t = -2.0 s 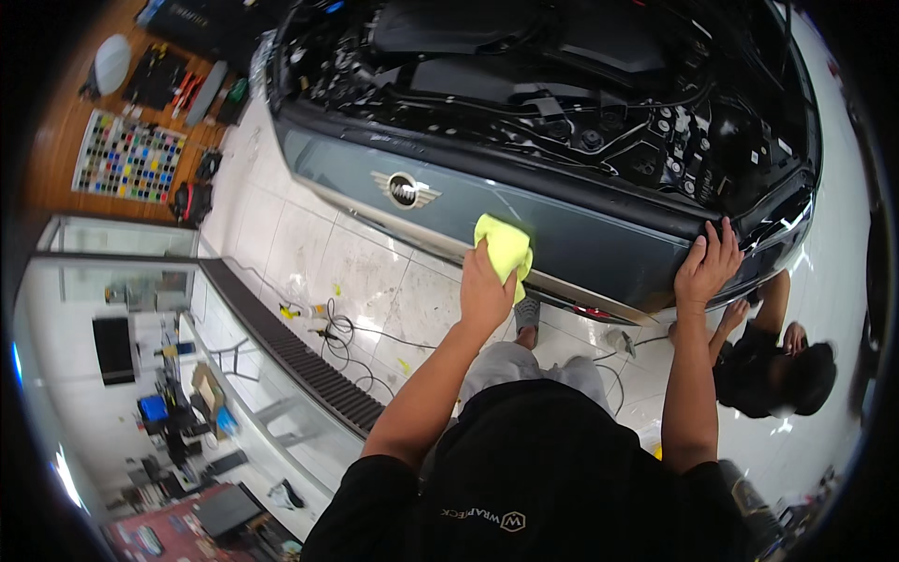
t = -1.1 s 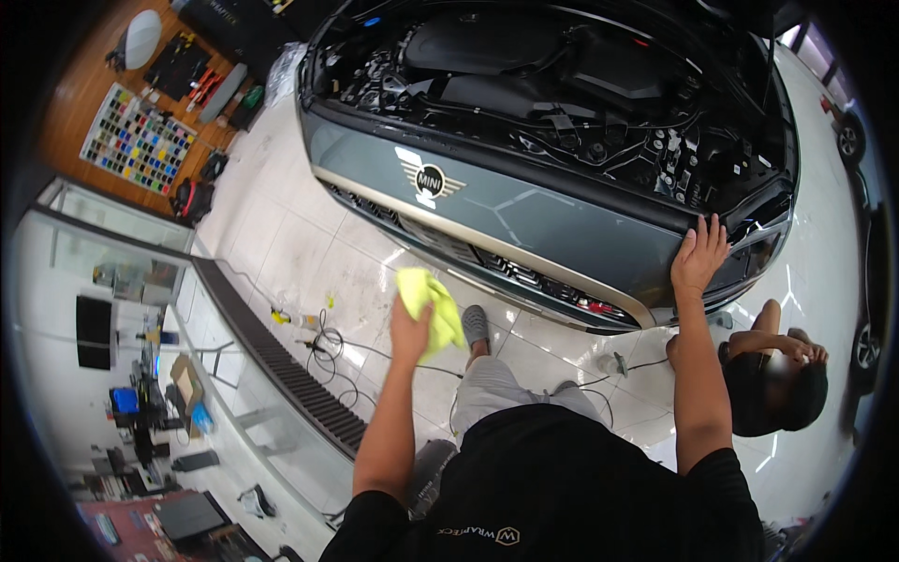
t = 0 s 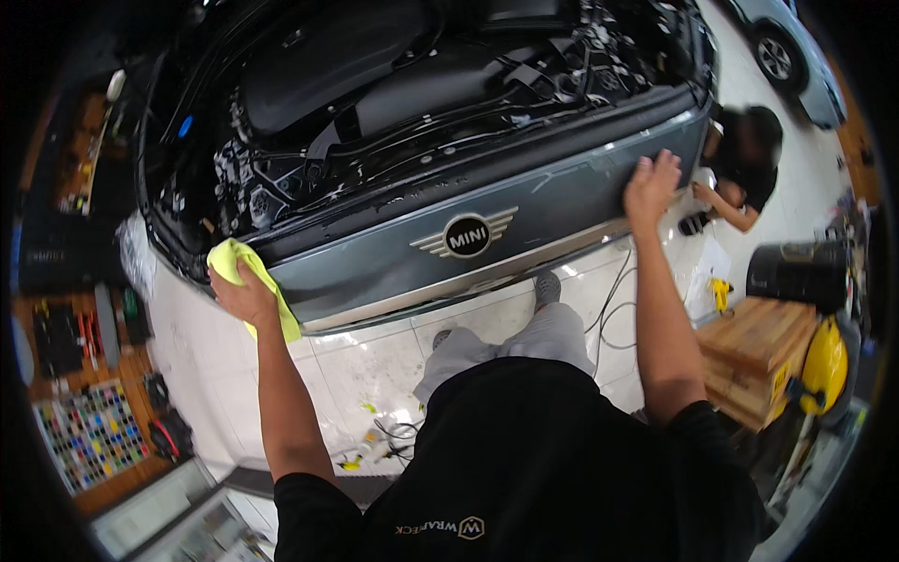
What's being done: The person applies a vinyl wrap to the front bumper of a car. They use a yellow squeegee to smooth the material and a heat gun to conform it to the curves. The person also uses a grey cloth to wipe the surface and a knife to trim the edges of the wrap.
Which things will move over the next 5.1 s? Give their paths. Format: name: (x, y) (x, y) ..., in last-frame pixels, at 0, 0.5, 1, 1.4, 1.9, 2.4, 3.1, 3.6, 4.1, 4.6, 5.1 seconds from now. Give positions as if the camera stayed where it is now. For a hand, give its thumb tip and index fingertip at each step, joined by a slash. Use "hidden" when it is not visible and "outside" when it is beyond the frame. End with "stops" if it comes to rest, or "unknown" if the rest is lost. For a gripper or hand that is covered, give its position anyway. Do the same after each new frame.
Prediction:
neon yellow microfiber cloth: (250, 278) (443, 329) (537, 235) (632, 245) (528, 237) (587, 181) (654, 177) (667, 327) (633, 367) (733, 314) (788, 384)
left hand: (238, 259)/(210, 263) (454, 363)/(445, 315) (379, 228)/(361, 204) (376, 227)/(360, 203) (367, 227)/(352, 205) (501, 192)/(486, 169) (533, 178)/(506, 169) (519, 162)/(487, 152) (574, 142)/(559, 126) (714, 296)/(708, 287) (607, 335)/(601, 332)
right hand: (645, 160)/(666, 150) (448, 349)/(469, 310) (501, 258)/(510, 220) (644, 241)/(670, 219) (535, 250)/(529, 224) (594, 208)/(596, 183) (651, 185)/(667, 156) (669, 316)/(674, 310) (638, 363)/(643, 361) (748, 310)/(749, 307) (786, 394)/(786, 402)

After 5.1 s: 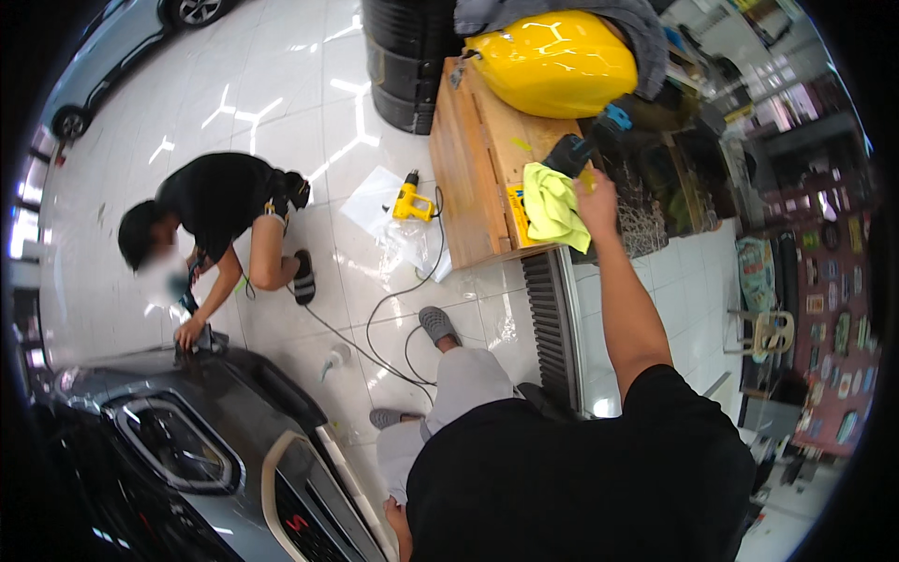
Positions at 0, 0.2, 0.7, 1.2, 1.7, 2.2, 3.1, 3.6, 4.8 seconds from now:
neon yellow microfiber cloth: (553, 205) (553, 225) stops
black and blue cordless heat gun: (587, 140) (587, 140) (576, 119) (323, 483) (331, 460) (432, 397) (604, 142) (487, 409) hidden
yellow squeegee: (587, 178) (556, 289) (451, 514) (452, 536) (477, 520) (413, 510) (424, 451) (351, 481) (273, 444)
left hand: (399, 499)/(396, 499) (418, 487)/(414, 490) (452, 522)/(450, 520) (454, 546)/(461, 546) (479, 531)/(485, 530) (413, 521)/(414, 514) (428, 468)/(422, 461) (349, 493)/(336, 485) outside
right hand: (575, 182)/(590, 175) (574, 140)/(582, 146) (568, 121)/(561, 112) (336, 483)/(334, 472) (334, 447)/(340, 441) (428, 373)/(439, 369) (603, 143)/(611, 141) (357, 465)/(343, 461) (272, 428)/(263, 426)

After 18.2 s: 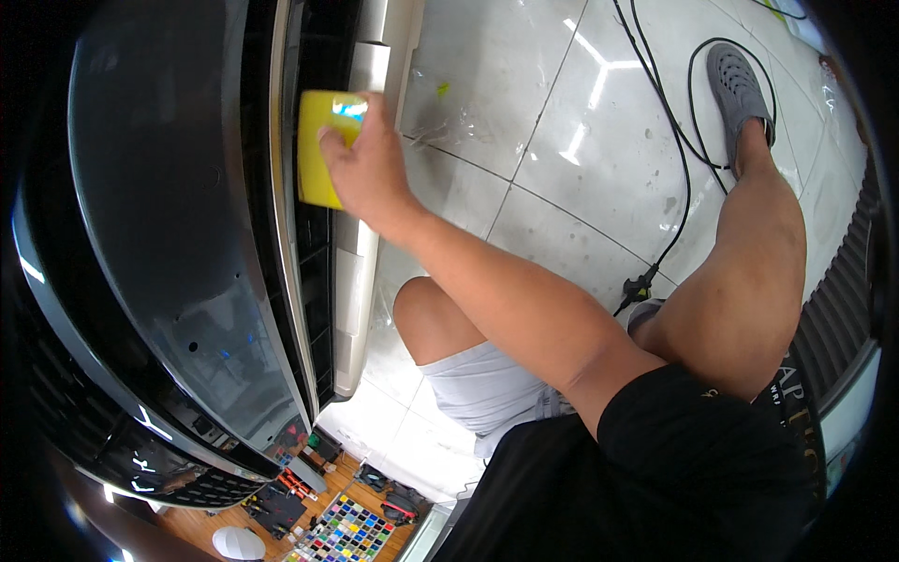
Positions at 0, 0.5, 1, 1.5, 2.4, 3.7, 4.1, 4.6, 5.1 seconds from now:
yellow squeegee: (329, 148) (313, 160) (356, 130) (428, 111) (442, 94) (477, 49) (473, 84) (494, 315) (366, 424)
right hand: (325, 130)/(352, 104) (308, 150)/(330, 117) (358, 112)/(383, 85) (430, 92)/(450, 68) (434, 73)/(454, 47) (455, 20)/outside (440, 59)/(447, 11) (490, 307)/(500, 261) (497, 214)/(500, 69)

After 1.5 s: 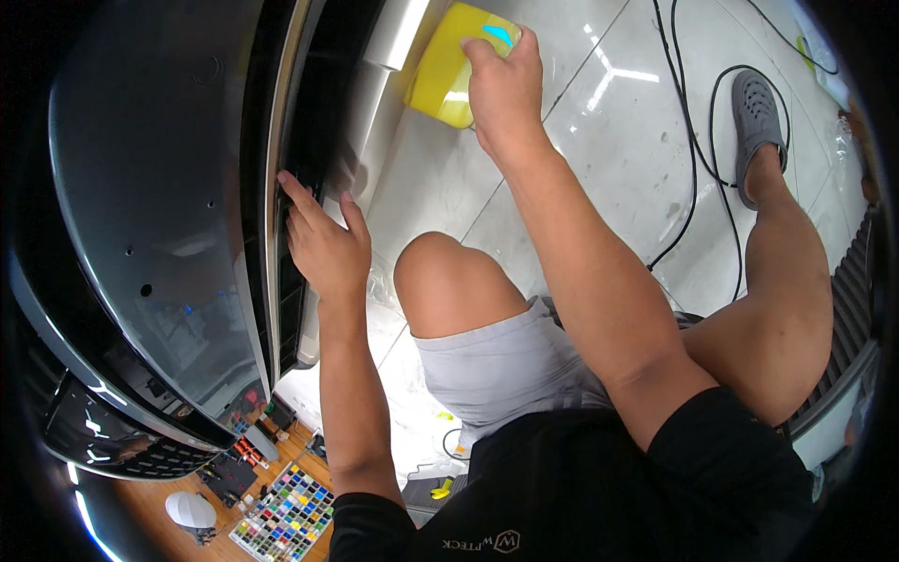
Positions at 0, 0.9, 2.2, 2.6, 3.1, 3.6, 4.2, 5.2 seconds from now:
yellow squeegee: (459, 65) (480, 49) (540, 7) (536, 36) (526, 283) (356, 402) (152, 371) (257, 299)
left hand: (342, 198)/(281, 172) (328, 280)/(284, 269) (295, 313)/(294, 304) (292, 338)/(291, 332) (298, 304)/(301, 280) (355, 416)/(353, 377) (99, 356)/(119, 314) (162, 261)/(139, 233)
right hand: (469, 43)/(490, 28) (480, 23)/(502, 6) outside outside (531, 272)/(551, 220) (729, 116)/outside unknown

